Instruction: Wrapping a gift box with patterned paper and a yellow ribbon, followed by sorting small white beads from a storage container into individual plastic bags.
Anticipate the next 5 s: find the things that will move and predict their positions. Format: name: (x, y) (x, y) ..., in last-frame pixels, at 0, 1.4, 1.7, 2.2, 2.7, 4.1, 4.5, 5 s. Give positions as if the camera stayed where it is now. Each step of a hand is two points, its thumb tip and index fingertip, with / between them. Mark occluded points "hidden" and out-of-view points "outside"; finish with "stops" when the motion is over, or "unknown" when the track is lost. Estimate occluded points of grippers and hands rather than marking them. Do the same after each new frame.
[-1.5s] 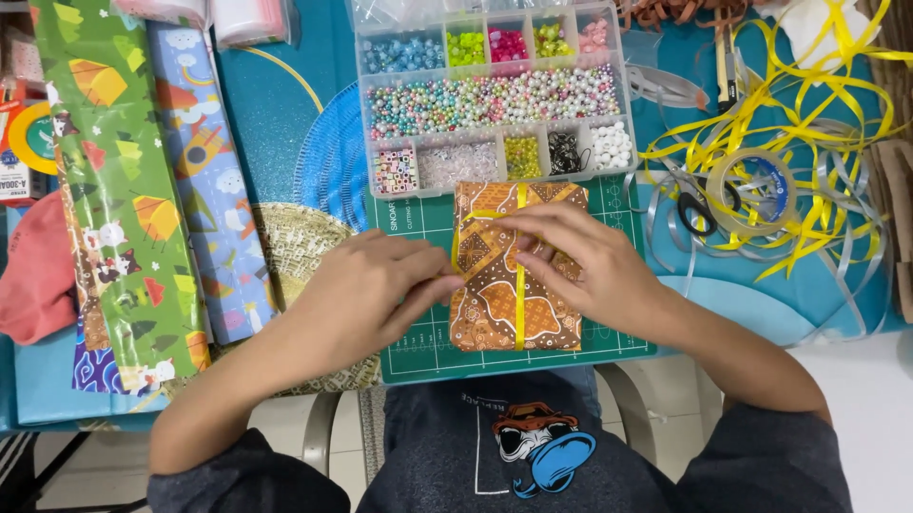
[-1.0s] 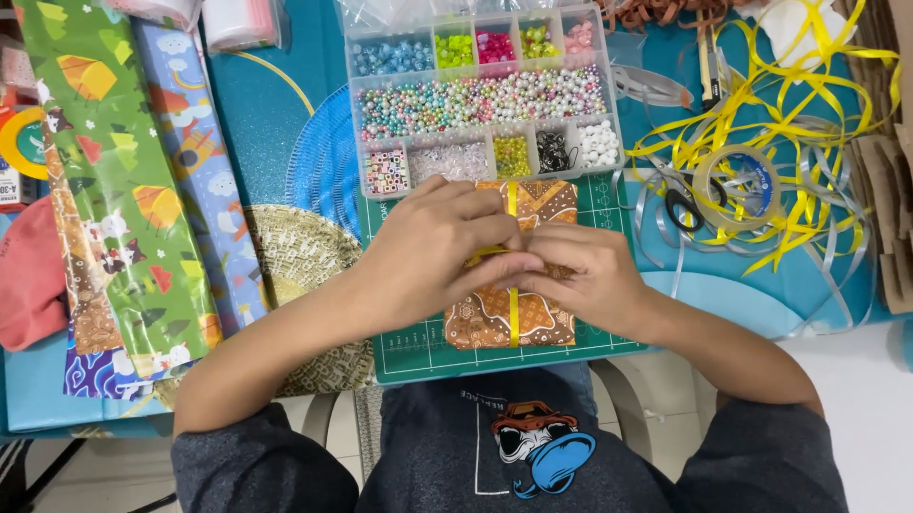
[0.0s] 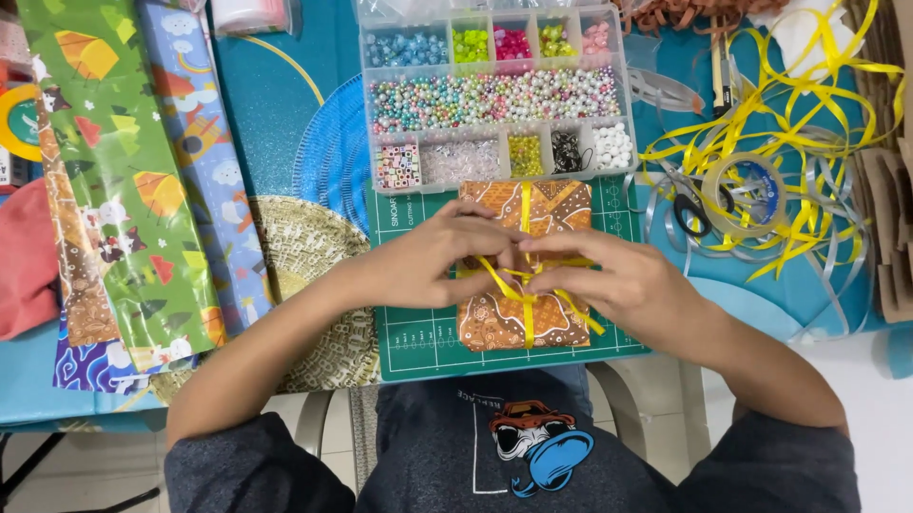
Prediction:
gift box in brown patterned paper: (524, 265) (528, 262) (545, 270) (553, 268) (547, 263) (542, 266) stops
yellow ribbon piece: (526, 271) (529, 262) (544, 272) (552, 269) (546, 264) stops
left hand: (509, 285)/(512, 285) (518, 200)/(510, 201) (487, 242)/(485, 243) (479, 238)/(479, 249) (491, 231)/(477, 229) (492, 219)/(508, 223) (497, 258)/(491, 256) (538, 275)/(529, 267)
right hand: (556, 269)/(535, 280) (537, 329)/(527, 311) (593, 289)/(582, 289) (603, 307)/(574, 305) (599, 295)/(570, 281) (602, 299)/(542, 268) (603, 302)/(542, 269) (581, 297)/(542, 273)

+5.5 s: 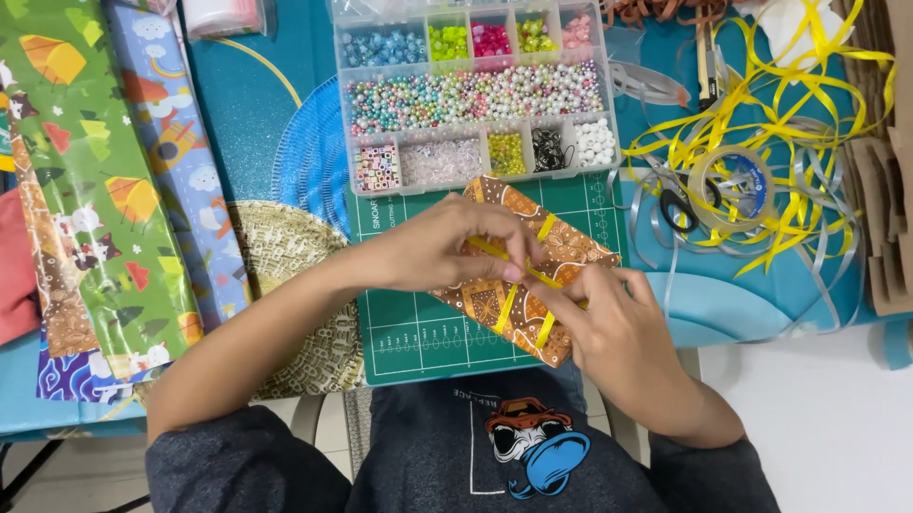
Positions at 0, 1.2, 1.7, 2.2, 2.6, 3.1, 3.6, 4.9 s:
right hand: (572, 298)/(532, 282) (569, 290)/(552, 273) (595, 259)/(597, 232) (588, 239)/(576, 236) (578, 256)/(586, 242) (556, 261)/(555, 249) (570, 279)/(578, 276) (538, 255)/(529, 247)

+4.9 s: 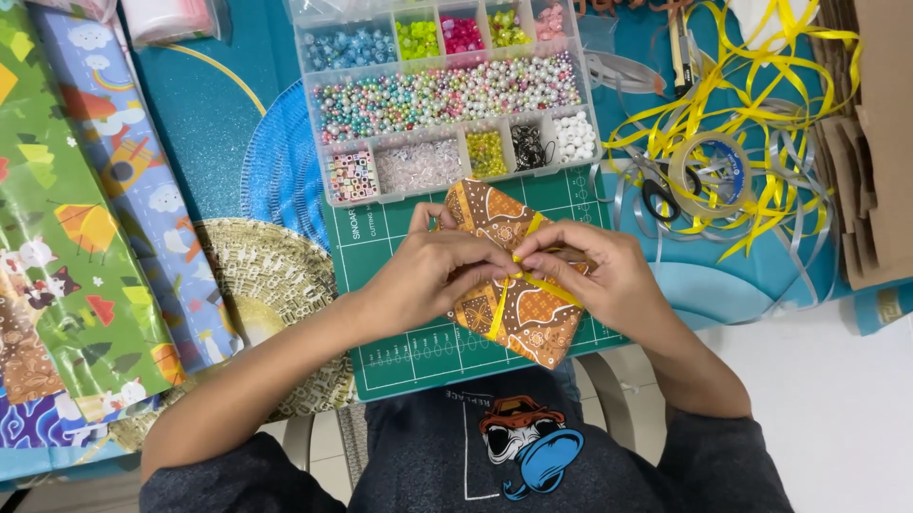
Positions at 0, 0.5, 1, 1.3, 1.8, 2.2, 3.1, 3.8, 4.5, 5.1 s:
left hand: (509, 274)/(514, 276) (511, 274)/(514, 273) (505, 277)/(491, 252) (502, 277)/(490, 249) (501, 279)/(493, 239) (500, 277)/(494, 237) (506, 261)/(508, 222) (500, 264)/(501, 212) (497, 239)/(486, 202) (484, 244)/(480, 222)
right hand: (527, 261)/(518, 254) (527, 261)/(518, 250) (516, 263)/(508, 242) (514, 269)/(503, 261) (520, 265)/(511, 266) (525, 269)/(514, 267) (518, 270)/(518, 270) (518, 276)/(525, 275) (528, 297)/(539, 301) (547, 301)/(557, 303)

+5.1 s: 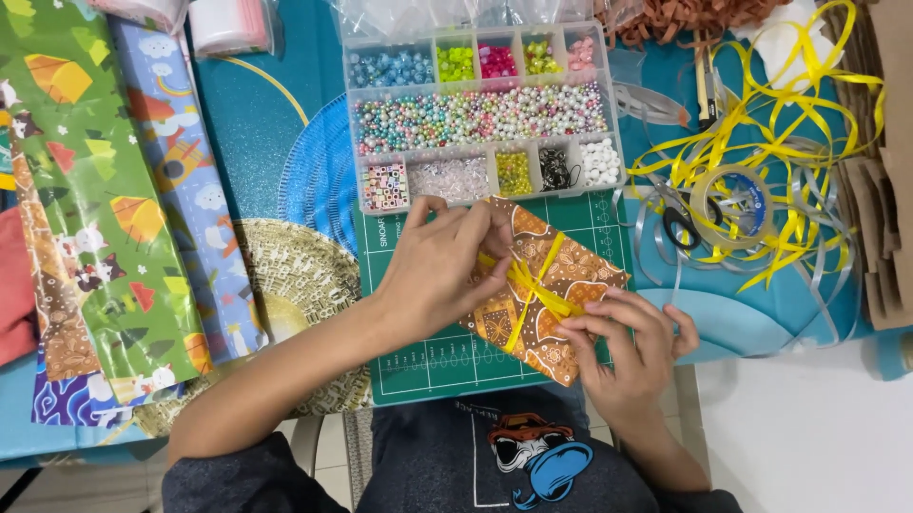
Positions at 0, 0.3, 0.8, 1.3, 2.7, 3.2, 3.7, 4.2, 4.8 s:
gift box in brown patterned paper: (538, 289) (537, 293) (503, 318) (497, 318) (229, 110) (236, 117) stops
yellow ribbon piece: (535, 286) (534, 292) (508, 317) (499, 314) (216, 96) (229, 103) stops
small clear plastic bag: hidden hidden hidden hidden hidden hidden outside (480, 228) (478, 241)
left hand: (506, 259)/(504, 238) (482, 276)/(498, 235) (514, 389)/(496, 307) (448, 373)/(407, 288) (450, 343)/(443, 331) (451, 342)/(446, 328) (493, 351)/(511, 322) (493, 257)/(491, 197) (479, 252)/(492, 210)
right hand: (564, 319)/(574, 322) (593, 329)/(626, 300) (550, 366)/(542, 334) (571, 407)/(602, 252) (305, 182)/(270, 56) (360, 27)/outside outside (497, 246)/(498, 246) (492, 263)/(498, 261)

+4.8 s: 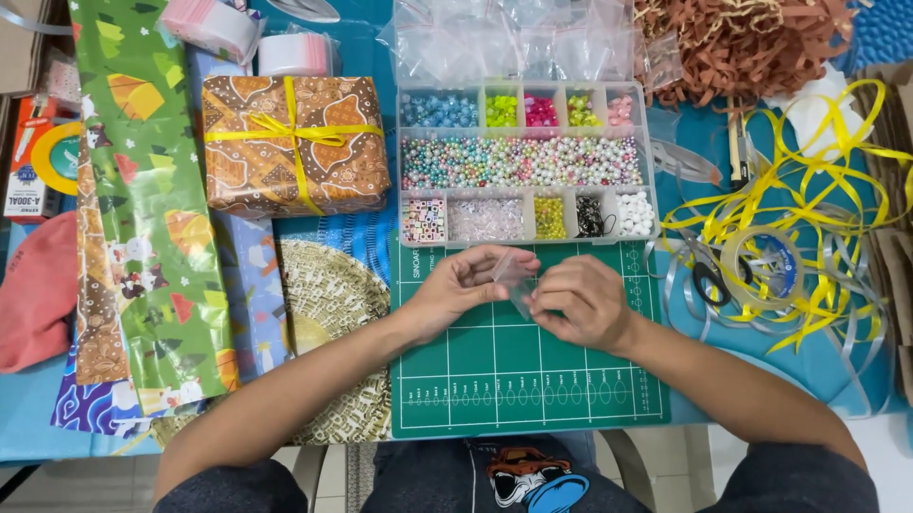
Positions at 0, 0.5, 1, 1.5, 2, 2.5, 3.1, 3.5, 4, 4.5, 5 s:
small clear plastic bag: (515, 281) (521, 295) (514, 301) (509, 293) (515, 300) (515, 298) (516, 296) (547, 293) stops
left hand: (518, 292)/(530, 252) (536, 330)/(539, 279) (535, 330)/(532, 290) (526, 309)/(533, 284) (515, 278)/(538, 296) (516, 277)/(541, 289) (516, 276)/(547, 281) (549, 275)/(583, 278) (546, 270)/(581, 271) stops
right hand: (526, 304)/(533, 302) (546, 311)/(547, 286) (530, 326)/(524, 305) (529, 301)/(526, 293) (531, 298)/(527, 290) (535, 291)/(530, 286) (564, 265)/(556, 252) (640, 231)/(625, 204) (629, 232)/(619, 207) (630, 219)/(627, 206) (622, 219)/(621, 201)

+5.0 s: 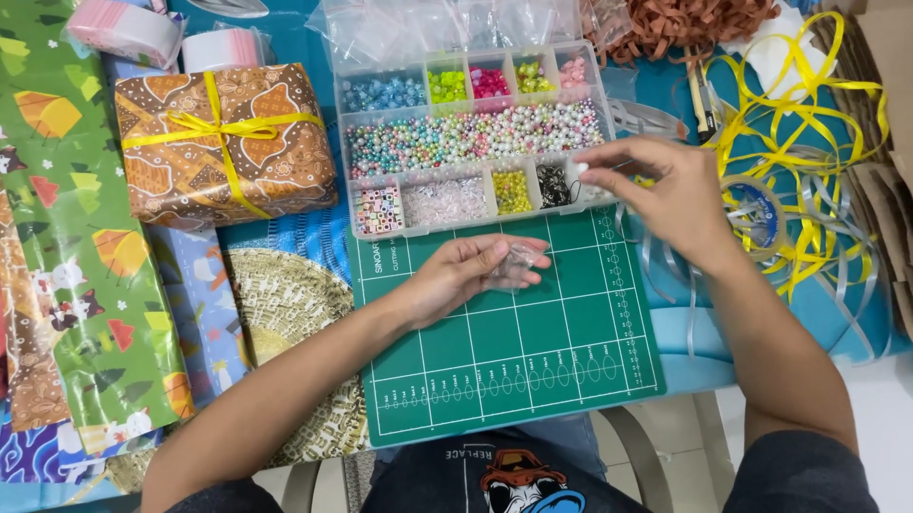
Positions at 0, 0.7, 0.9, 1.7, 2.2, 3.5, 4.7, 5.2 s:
pinch of white beads: (581, 168) (525, 245) (524, 246) (505, 282) stops
right hand: (580, 182)/(576, 163) (537, 240)/(522, 233) (536, 243)/(518, 236) (528, 243)/(512, 181) (575, 200)/(548, 168) (592, 199)/(583, 187) (606, 208)/(595, 198) (602, 202)/(597, 194)

